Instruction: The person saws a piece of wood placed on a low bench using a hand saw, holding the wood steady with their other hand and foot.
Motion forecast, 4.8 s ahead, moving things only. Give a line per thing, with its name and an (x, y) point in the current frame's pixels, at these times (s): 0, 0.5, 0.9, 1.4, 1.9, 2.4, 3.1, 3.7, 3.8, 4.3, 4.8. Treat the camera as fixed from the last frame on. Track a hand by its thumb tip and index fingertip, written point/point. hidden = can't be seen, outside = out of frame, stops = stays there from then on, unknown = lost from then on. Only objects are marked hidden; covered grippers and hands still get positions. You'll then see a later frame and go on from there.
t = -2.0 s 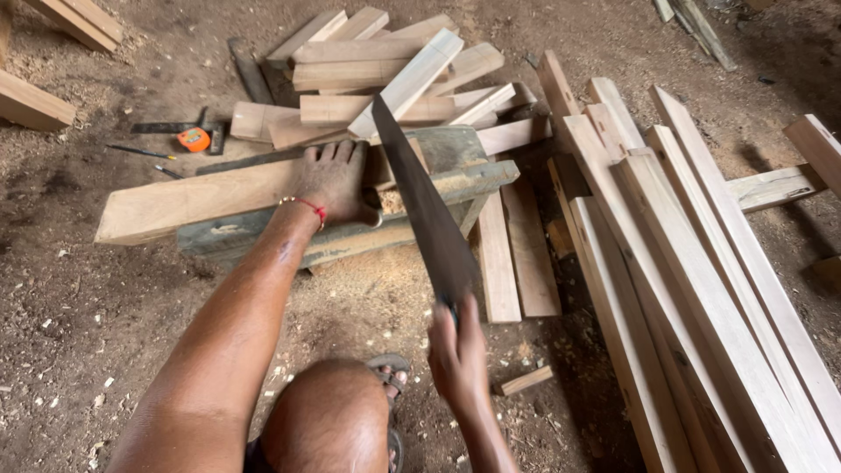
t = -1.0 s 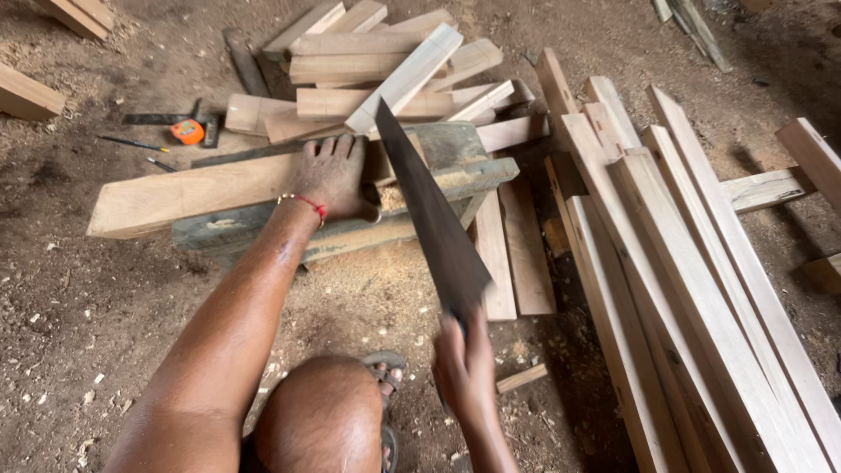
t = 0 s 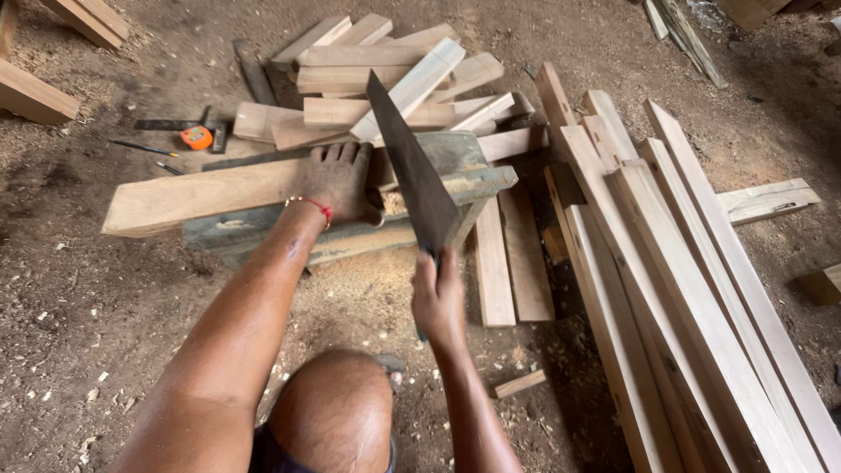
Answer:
hand saw with dark blade: (420, 188) (454, 289) (434, 228) (419, 177) (445, 267) (458, 300) (423, 192) (419, 187) (429, 212) (423, 190) (448, 278)
right hand: (426, 260)/(428, 252) (460, 381)/(458, 364) (443, 321)/(442, 310) (419, 240)/(421, 236) (455, 363)/(450, 352) (470, 403)/(471, 378) (427, 264)/(431, 257) (422, 252)/(427, 247) (436, 300)/(448, 286) (423, 261)/(432, 250) (461, 371)/(454, 372)

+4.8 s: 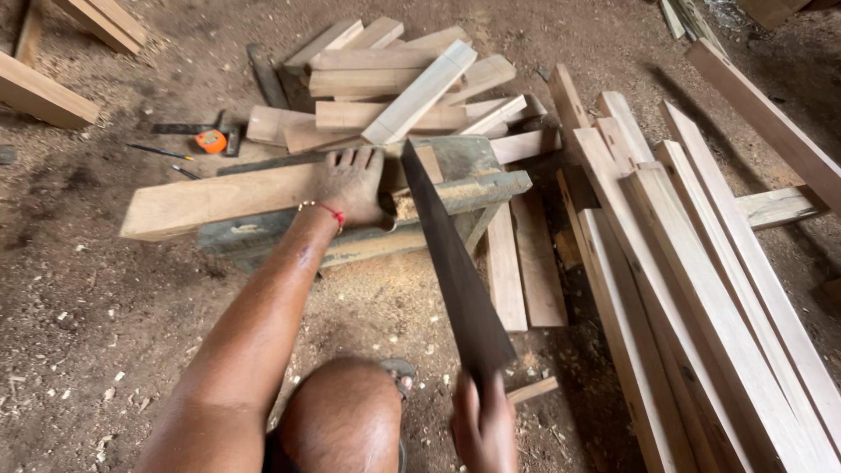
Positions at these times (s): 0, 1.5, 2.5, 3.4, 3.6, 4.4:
hand saw with dark blade: (460, 280) (470, 307) (433, 186) (473, 299) (465, 265) (435, 193)
right hand: (472, 375)/(465, 375) (481, 408)/(472, 399) (437, 265)/(444, 251) (485, 401)/(486, 393) (472, 358)/(469, 366) (440, 264)/(441, 260)

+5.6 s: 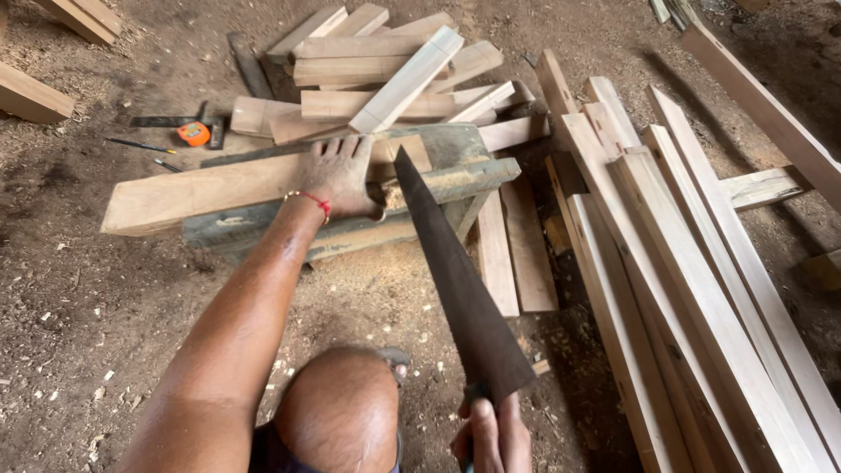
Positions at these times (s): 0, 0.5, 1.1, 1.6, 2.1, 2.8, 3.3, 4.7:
hand saw with dark blade: (467, 297) (430, 222) (416, 201) (420, 216) (451, 280) (476, 320) (487, 280) (490, 281)
left hand: (381, 221)/(366, 133) (378, 220)/(357, 136) (375, 224)/(354, 144) (376, 226)/(350, 143) (374, 217)/(359, 133) (374, 213)/(361, 130) (370, 172)/(356, 137) (359, 158)/(356, 142)
right hand: (489, 405)/(480, 383) (442, 304)/(442, 297) (429, 273)/(428, 274) (429, 284)/(432, 277) (461, 363)/(456, 365) (490, 413)/(480, 396) (486, 362)/(474, 375) (488, 359)/(477, 362)

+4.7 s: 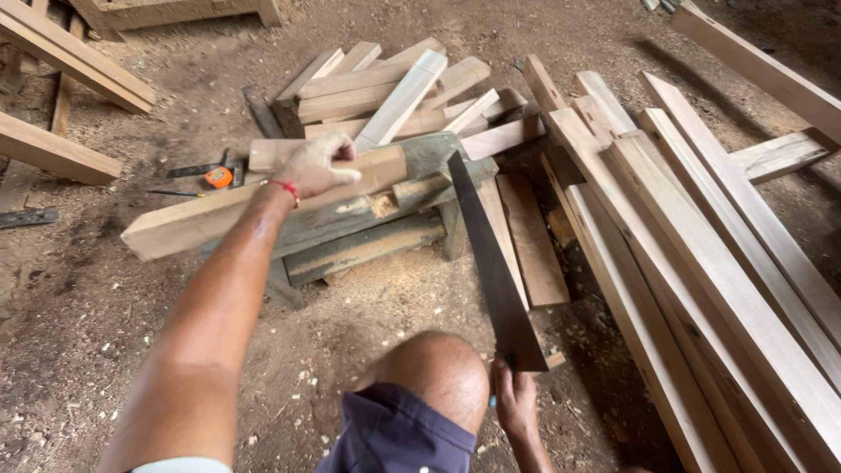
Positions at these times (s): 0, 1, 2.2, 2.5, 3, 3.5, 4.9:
hand saw with dark blade: (498, 281) (497, 279) (503, 278) (491, 285) (446, 275) (448, 265) (544, 363)
short wooden plank with angled end: (269, 201) (267, 199) (283, 195) (282, 196) (271, 197) (275, 195) (294, 185)
left hand: (354, 176)/(351, 163) (352, 184)/(345, 152) (375, 189)/(364, 150) (384, 223)/(361, 147) (387, 218)/(352, 148) (388, 217)/(354, 150) (180, 219)/(154, 198)
right hand: (503, 359)/(494, 364) (504, 356)/(493, 371) (505, 356)/(492, 361) (497, 374)/(486, 377) (464, 359)/(457, 353) (466, 354)/(461, 347) (534, 405)/(527, 402)

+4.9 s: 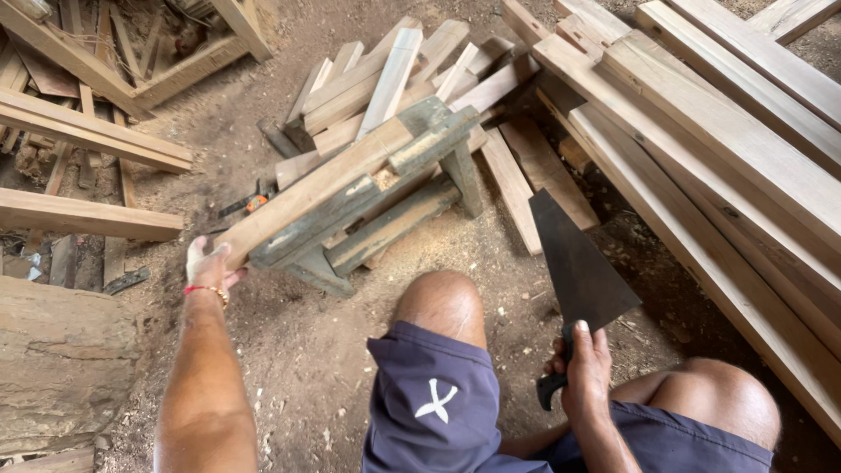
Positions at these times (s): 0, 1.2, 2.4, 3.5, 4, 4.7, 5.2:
hand saw with dark blade: (580, 282) (592, 291) (516, 214) (427, 188) (422, 190) (427, 202) (419, 196)
short wooden plank with angled end: (313, 192) (286, 199) (314, 191) (317, 193) (317, 195) stops
left hand: (229, 244)/(206, 234) (337, 223)/(335, 205) (369, 173)/(357, 140) (386, 204)/(355, 145) stops
right hand: (579, 324)/(573, 324) (590, 330)/(585, 330) (534, 300)/(525, 299) (459, 250)/(452, 263) (451, 248)/(445, 264) (454, 261)/(450, 279) (449, 259)/(444, 276)

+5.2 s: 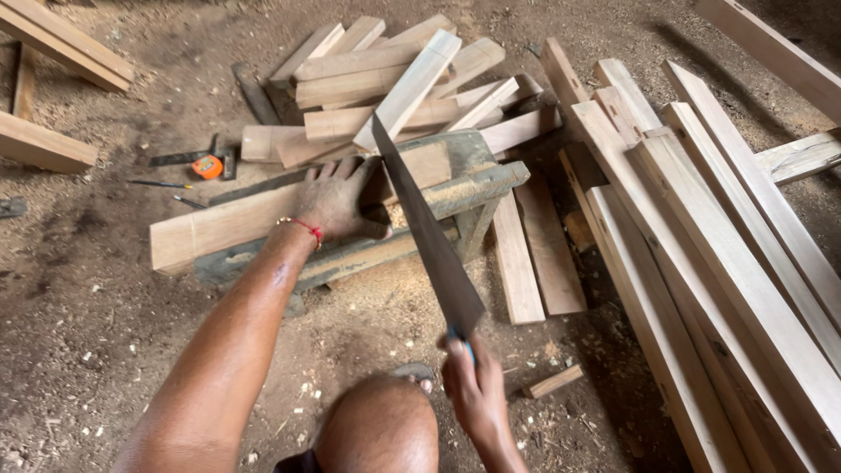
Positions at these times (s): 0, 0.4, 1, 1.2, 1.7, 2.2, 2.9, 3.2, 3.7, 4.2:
hand saw with dark blade: (438, 250) (418, 195) (456, 269) (434, 231) (462, 278) (431, 233) (441, 257) (441, 251) (466, 301) (418, 193)
right hand: (456, 341)/(440, 350) (433, 278)/(423, 287) (474, 369)/(468, 376) (454, 318)/(453, 314) (481, 385)/(481, 375) (449, 322)/(446, 316) (460, 356)/(455, 349) (458, 342)/(458, 339) (479, 414)/(484, 381) (430, 272)/(437, 261)

